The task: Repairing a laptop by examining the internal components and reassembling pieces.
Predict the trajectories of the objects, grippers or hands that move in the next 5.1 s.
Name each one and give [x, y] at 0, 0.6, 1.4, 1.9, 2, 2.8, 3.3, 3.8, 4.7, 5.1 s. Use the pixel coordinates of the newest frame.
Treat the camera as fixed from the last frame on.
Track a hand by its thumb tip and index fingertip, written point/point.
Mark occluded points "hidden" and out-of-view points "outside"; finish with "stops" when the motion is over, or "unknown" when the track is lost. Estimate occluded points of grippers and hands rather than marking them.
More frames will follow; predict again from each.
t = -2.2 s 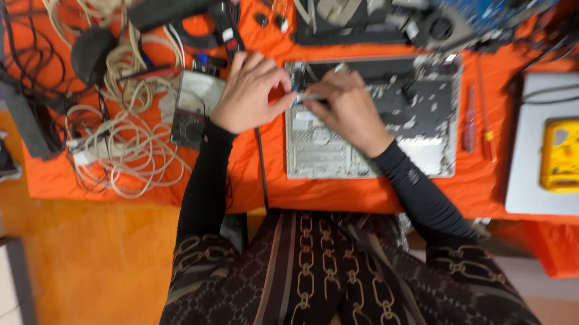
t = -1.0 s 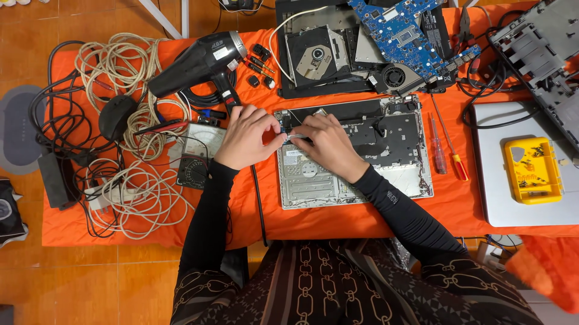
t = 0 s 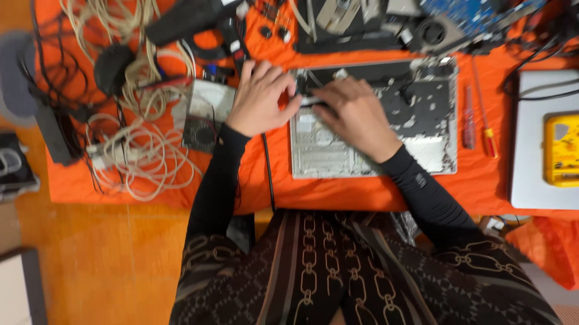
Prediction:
blue laptop motherboard with fan: [457, 11] [457, 11] [457, 11] outside outside outside outside outside [372, 80] [369, 104]
left hand: [298, 98]/[284, 97] [301, 100]/[292, 93] [304, 95]/[299, 90] [294, 83]/[288, 81] [291, 78]/[286, 76] [284, 75]/[280, 68] [287, 78]/[286, 70] [289, 72]/[289, 60] [332, 91]/[331, 106] [325, 100]/[334, 107]
right hand: [317, 113]/[317, 94] [403, 92]/[402, 80] [490, 49]/[494, 42] unknown

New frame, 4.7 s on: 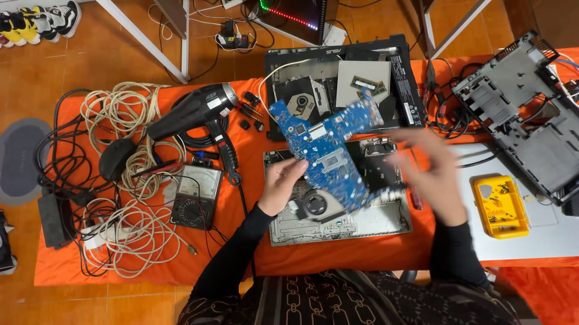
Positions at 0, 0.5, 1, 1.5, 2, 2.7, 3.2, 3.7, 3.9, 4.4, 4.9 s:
blue laptop motherboard with fan: [331, 159] [329, 175] [340, 153] [343, 134] [346, 128] [338, 130] [329, 132] [333, 139] [337, 134] stops
left hand: [305, 165]/[306, 176] [300, 172]/[309, 177] [278, 149]/[308, 160] [302, 172]/[305, 153] [300, 170]/[303, 150] [286, 157]/[288, 144] [276, 154]/[282, 141] [266, 153]/[277, 145] [274, 147]/[284, 130] [275, 147]/[279, 135] [276, 145]/[279, 130]
right hand: [382, 163]/[387, 140] [382, 147]/[348, 163] [354, 146]/[342, 151] [366, 133]/[346, 132] [368, 137]/[347, 131] [351, 150]/[334, 148] [376, 136]/[363, 122] [376, 135]/[356, 132] [376, 133]/[358, 131] [374, 135]/[357, 134] [369, 141]/[356, 132]

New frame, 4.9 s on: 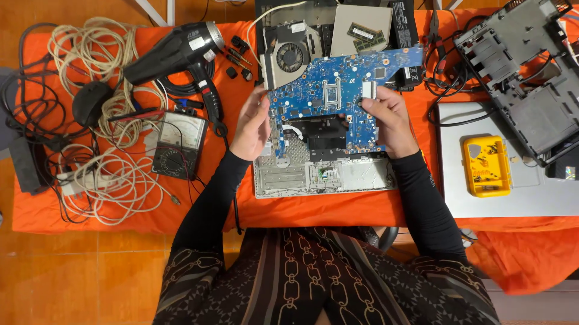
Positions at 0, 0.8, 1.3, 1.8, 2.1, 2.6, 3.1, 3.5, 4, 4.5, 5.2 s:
blue laptop motherboard with fan: [331, 92] [313, 105] [293, 100] [312, 151] [304, 151] [320, 104] [322, 100] [320, 99] stops
left hand: [267, 102]/[270, 86] [275, 129]/[282, 92] [276, 126]/[281, 108] [277, 131]/[296, 137] [267, 136]/[274, 116] [264, 120]/[277, 118] [278, 115]/[286, 109] [276, 112]/[283, 104] [276, 111]/[281, 105] [276, 111]/[281, 106] [274, 109]/[278, 112]
right hand: [367, 98]/[354, 89] [333, 129]/[332, 112] [306, 162]/[307, 126] [378, 91]/[367, 79] [350, 109]/[340, 112] [379, 94]/[365, 84] [386, 84]/[369, 77] [385, 85]/[368, 73] [389, 84]/[372, 70] [390, 85]/[369, 74] [394, 84]/[373, 75]

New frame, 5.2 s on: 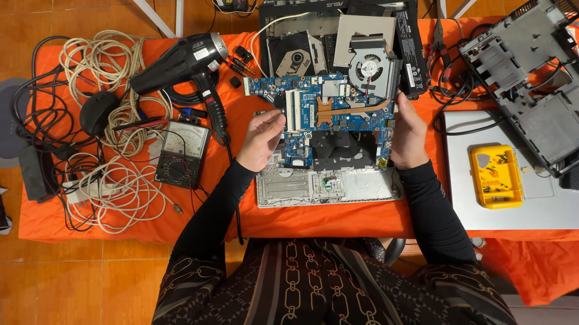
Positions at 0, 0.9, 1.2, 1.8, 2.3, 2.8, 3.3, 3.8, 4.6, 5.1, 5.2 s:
blue laptop motherboard with fan: [324, 107] [319, 102] [319, 101] [315, 99] [297, 80] [303, 87] [308, 92] [313, 97] [317, 98] [326, 99] [331, 104]
left hand: [280, 120]/[285, 122] [274, 115]/[284, 112] [275, 116]/[279, 113] [272, 112]/[278, 109] [255, 103]/[261, 97] [261, 105]/[269, 101] [265, 107]/[268, 107] [269, 108]/[276, 105] [273, 113]/[275, 110] [281, 117]/[286, 114] [285, 120]/[291, 117]
right hand: [403, 95]/[381, 86] [395, 93]/[376, 77] [391, 95]/[372, 79] [390, 93]/[366, 90] [418, 80]/[383, 71] [398, 86]/[394, 98] [394, 88]/[384, 92] [378, 97]/[362, 103] [382, 97]/[364, 93] [390, 97]/[377, 99] [393, 102]/[381, 98]

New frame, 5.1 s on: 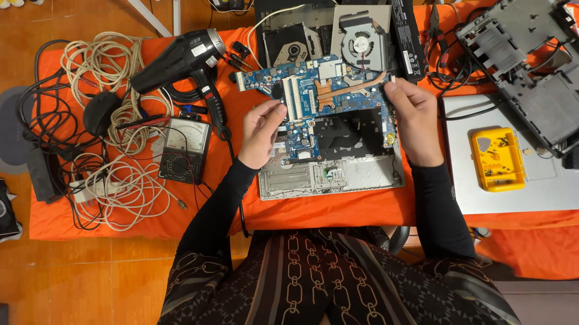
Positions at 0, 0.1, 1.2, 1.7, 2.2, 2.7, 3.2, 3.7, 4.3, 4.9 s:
blue laptop motherboard with fan: [327, 91] [332, 96] [359, 145] [356, 146] [351, 149] [350, 149] [351, 149] [357, 151] [359, 152] [361, 149]
left hand: [282, 111]/[287, 109] [286, 115]/[292, 111] [315, 165]/[313, 146] [314, 168]/[314, 148] [307, 171]/[309, 152] [308, 168]/[308, 150] [308, 169]/[306, 151] [319, 172]/[317, 156] [324, 171]/[322, 158] [327, 171]/[324, 155]
right hand: [392, 87]/[379, 90] [396, 92]/[383, 89] [420, 153]/[415, 137] [416, 156]/[412, 140] [411, 159]/[410, 144] [409, 161]/[411, 141] [415, 161]/[421, 136] [415, 163]/[419, 140] [413, 160]/[414, 143] [415, 153]/[414, 136]

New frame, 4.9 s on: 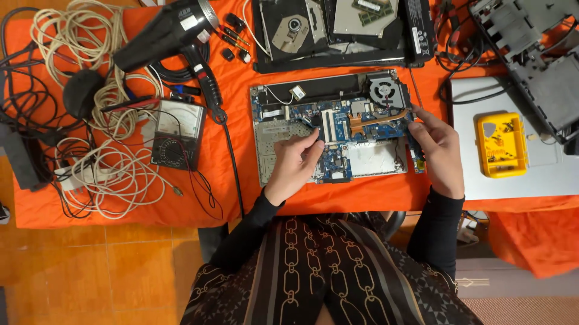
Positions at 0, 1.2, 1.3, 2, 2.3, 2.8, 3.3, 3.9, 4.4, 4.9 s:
blue laptop motherboard with fan: [357, 122] [360, 106] [366, 96] [360, 102] [360, 102] [367, 109] [373, 127] [361, 132] [351, 121] [349, 122]
left hand: [322, 146]/[319, 129] [374, 248]/[389, 240] [367, 237]/[380, 228] [289, 202]/[293, 197] [380, 239]/[386, 228] [436, 249]/[438, 235] [337, 90]/[353, 88] [354, 89]/[351, 86] [349, 95]/[357, 74] [352, 104]/[355, 81]
right hand: [413, 126]/[412, 107] [409, 118]/[402, 98] [413, 114]/[408, 92] [413, 118]/[408, 98] [416, 118]/[411, 98] [423, 117]/[420, 100] [431, 133]/[429, 116] [416, 137]/[414, 121] [404, 121]/[400, 106] [403, 121]/[401, 106]

